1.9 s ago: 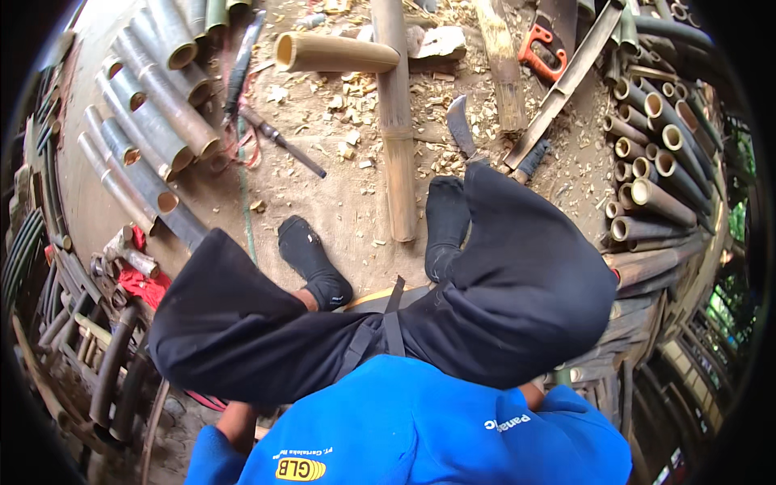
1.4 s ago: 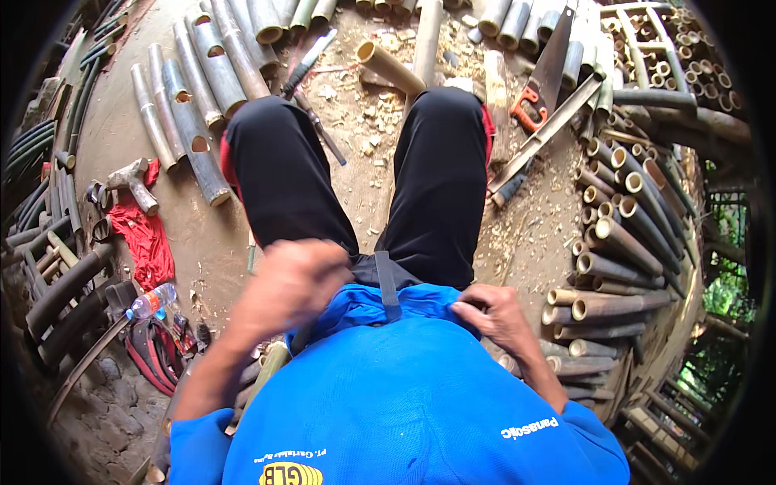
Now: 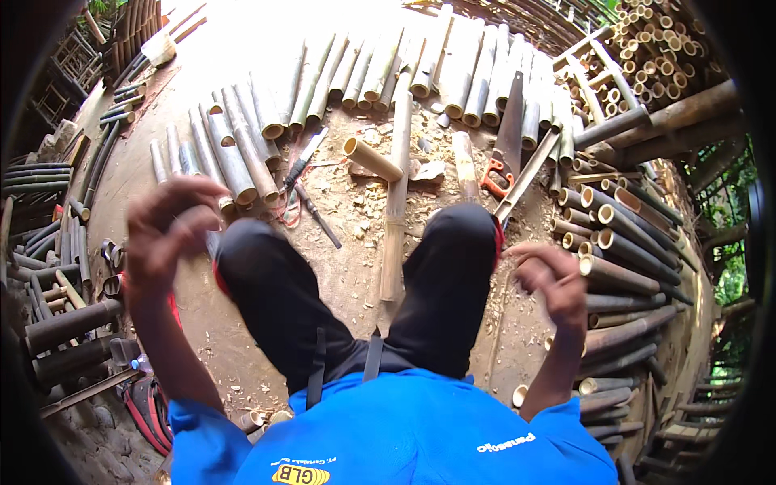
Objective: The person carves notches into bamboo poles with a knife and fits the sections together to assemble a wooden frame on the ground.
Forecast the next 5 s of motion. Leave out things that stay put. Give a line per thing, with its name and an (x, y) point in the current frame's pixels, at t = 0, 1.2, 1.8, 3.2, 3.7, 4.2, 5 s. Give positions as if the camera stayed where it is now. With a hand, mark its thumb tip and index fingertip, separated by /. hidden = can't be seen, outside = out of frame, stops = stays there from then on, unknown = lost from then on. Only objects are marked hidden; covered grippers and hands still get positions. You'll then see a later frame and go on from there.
light bamboo pole with short crosspiece: (396, 188) (396, 188) (396, 188) (377, 158) (373, 172) (373, 172) (360, 167)
dark brown bamboo pole: (249, 148) (249, 148) (249, 148) (249, 148) (249, 148) (252, 143) (269, 113)
curved carving knife: hidden (492, 235) (521, 254) stops
dark metal chisel: (316, 215) (352, 197) (428, 192) hidden hidden hidden hidden
notched wooden support block: (412, 172) (412, 172) (412, 172) (402, 172) (399, 180) (391, 165) (376, 163)
left hand: (216, 214)/(225, 193) (355, 207)/(351, 188) (438, 218)/(437, 199) (379, 136)/(371, 122) (319, 149)/(310, 134) (265, 159)/(238, 151) (286, 160)/(271, 145)
right hand: (530, 267)/(517, 258) (484, 240)/(496, 238) (485, 223)/(491, 223) (402, 192)/(411, 172) (403, 196)/(415, 172) (402, 179)/(415, 156) (357, 150)/(365, 129)

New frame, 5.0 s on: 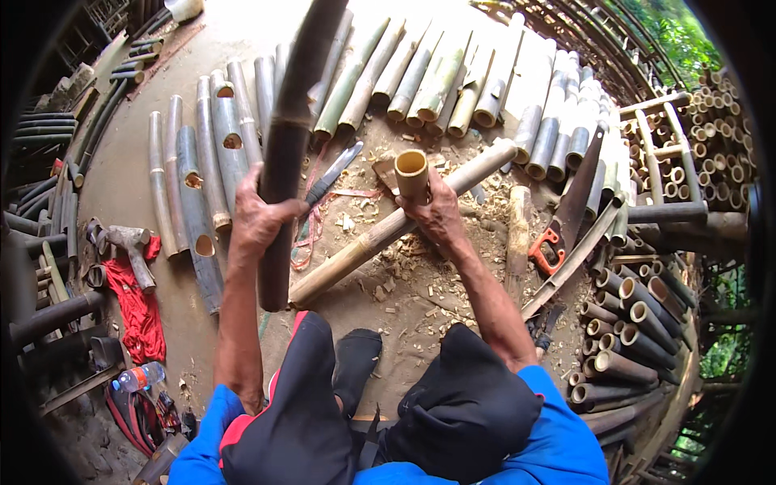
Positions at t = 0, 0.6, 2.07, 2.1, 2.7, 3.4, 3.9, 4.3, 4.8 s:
dark brown bamboo pole: (289, 133) (420, 152) (379, 148) (379, 146) (383, 146) (390, 150) (373, 159) (377, 162) (388, 158)
wooden club mallet: (518, 242) (518, 242) (521, 250) (521, 243) (454, 117) (447, 57) (424, 35) (425, 75) (458, 91)
left hand: (305, 203)/(287, 171) (339, 220)/(336, 180) (327, 186)/(338, 141) (326, 185)/(338, 141) (333, 179)/(341, 146) (378, 174)/(372, 138) (363, 173)/(363, 160) (364, 175)/(364, 162) (361, 170)/(361, 158)
right hand: (402, 196)/(419, 169) (419, 194)/(434, 168) (496, 323)/(507, 287) (496, 322)/(509, 285) (481, 173)/(496, 123) (457, 109)/(470, 42) (441, 113)/(449, 45) (443, 133)/(457, 59) (458, 201)/(501, 118)

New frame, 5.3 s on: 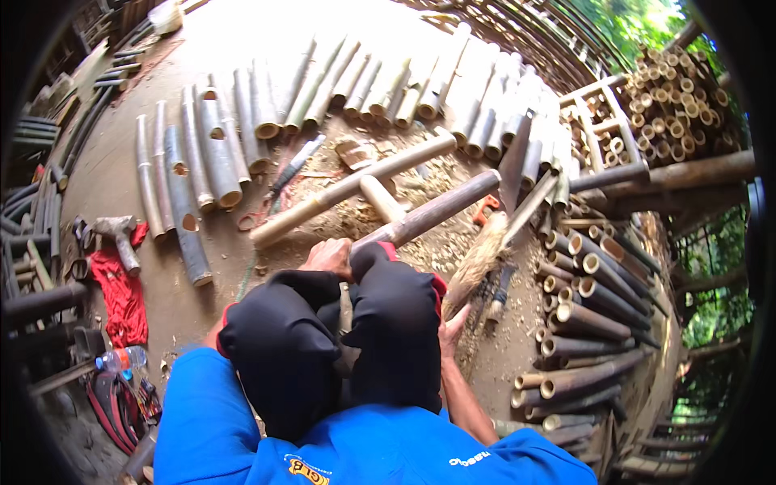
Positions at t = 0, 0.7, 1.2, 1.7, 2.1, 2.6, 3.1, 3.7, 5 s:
light bamboo pole with short crosspiece: (360, 182) (347, 181) (351, 184) (340, 183) (358, 183) (399, 84) (440, 86) stops
dark brown bamboo pole: (394, 230) (371, 251) (370, 257) (360, 254) (372, 257) (341, 153) (401, 93) stops
blue-gray bamboo pole with two holes: (184, 206) (184, 206) (184, 206) (184, 206) (184, 206) (184, 206) (184, 206) (165, 182) (335, 192)
wooden club mallet: (473, 269) (454, 262) (440, 256) stops
notched wooden support block: (360, 160) (360, 160) (360, 160) (360, 160) (360, 160) (360, 160) (360, 160) (330, 145) (371, 169)
left hand: (351, 278)/(340, 262) (328, 364)/(326, 348) (318, 388)/(321, 373) (311, 375)/(318, 359) (326, 303)/(332, 287) (290, 145)/(293, 126) (214, 184)/(199, 177) (199, 233)/(185, 233) (277, 264)/(276, 232)
right hand: (430, 305)/(463, 296) (404, 254)/(403, 239) (395, 263)/(395, 248) (396, 224)/(395, 223) (454, 211)/(458, 183) (425, 204)/(430, 184) (419, 132)/(432, 125) (385, 200)/(399, 177) (381, 217)/(395, 196)

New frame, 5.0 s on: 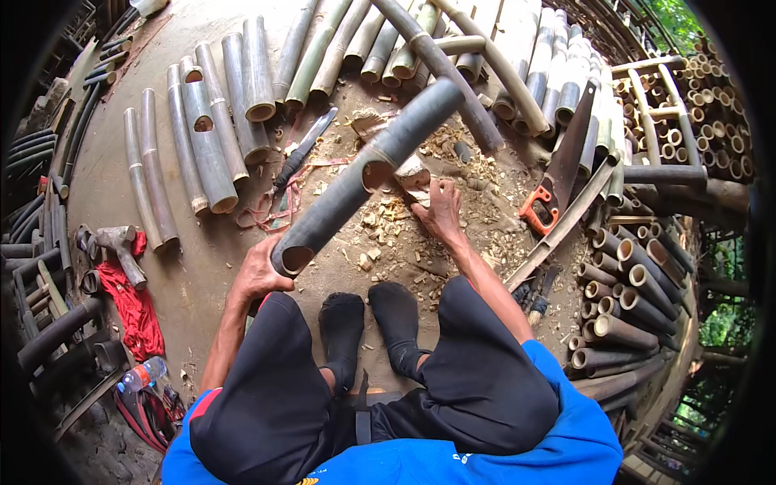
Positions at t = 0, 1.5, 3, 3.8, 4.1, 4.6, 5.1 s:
light bamboo pole with short crosspiece: (487, 51) (504, 42) outside outside (393, 13) (347, 35) (375, 36)
dark brown bamboo pole: (433, 58) (436, 54) (206, 79) (210, 130) (216, 140) (201, 166) (230, 160)
notched wooden support block: (403, 164) (413, 199) stops
left hand: (291, 280)/(288, 239) (332, 161)/(308, 118) unknown
right hand: (416, 207)/(433, 182) (487, 114)/(503, 112) (559, 224)/(543, 156) (374, 143)/(404, 79) (361, 140)/(379, 95) (334, 146)/(350, 108) (352, 145)/(364, 106)

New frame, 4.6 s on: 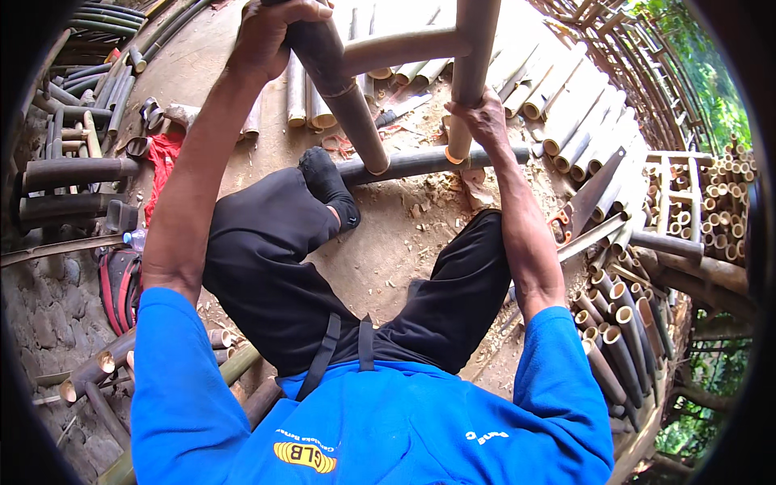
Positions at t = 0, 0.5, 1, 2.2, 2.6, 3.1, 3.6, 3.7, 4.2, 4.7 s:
light bamboo pole with short crosspiece: (474, 46) (487, 54) (497, 43) (497, 17) (499, 26) (507, 38) (501, 34) (500, 32) (504, 36) (500, 40)
dark brown bamboo pole: (333, 79) (354, 86) (360, 79) (352, 34) (337, 44) (342, 56) (342, 51) (340, 42) (347, 37) (352, 45)
wooden club mallet: hidden hidden hidden (503, 272) (616, 160) outside outside hidden hidden hidden
left hand: (323, 8)/outside (352, 16)/(354, 5) (349, 16)/outside (367, 2)/outside outside outside outside outside outside outside
right hand: (449, 105)/(464, 89) (456, 112)/(470, 94) (536, 88)/(516, 81) (465, 304)/(483, 311) (582, 219)/(588, 204) outside outside unknown

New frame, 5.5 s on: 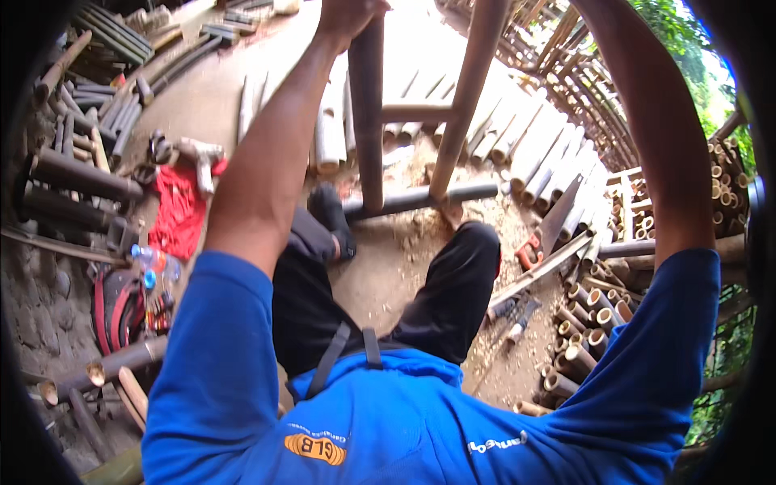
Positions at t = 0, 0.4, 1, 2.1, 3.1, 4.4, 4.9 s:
wooden club mallet: outside outside outside (591, 26) hidden hidden (537, 16)
left hand: (382, 14)/(372, 11) (380, 20)/(373, 18) (381, 25)/(374, 21) (371, 28)/(362, 25) (382, 20)/(374, 17) (390, 28)/(378, 25) (382, 36)/(371, 34)
right hand: outside outside outside outside outside outside (542, 49)/(547, 18)

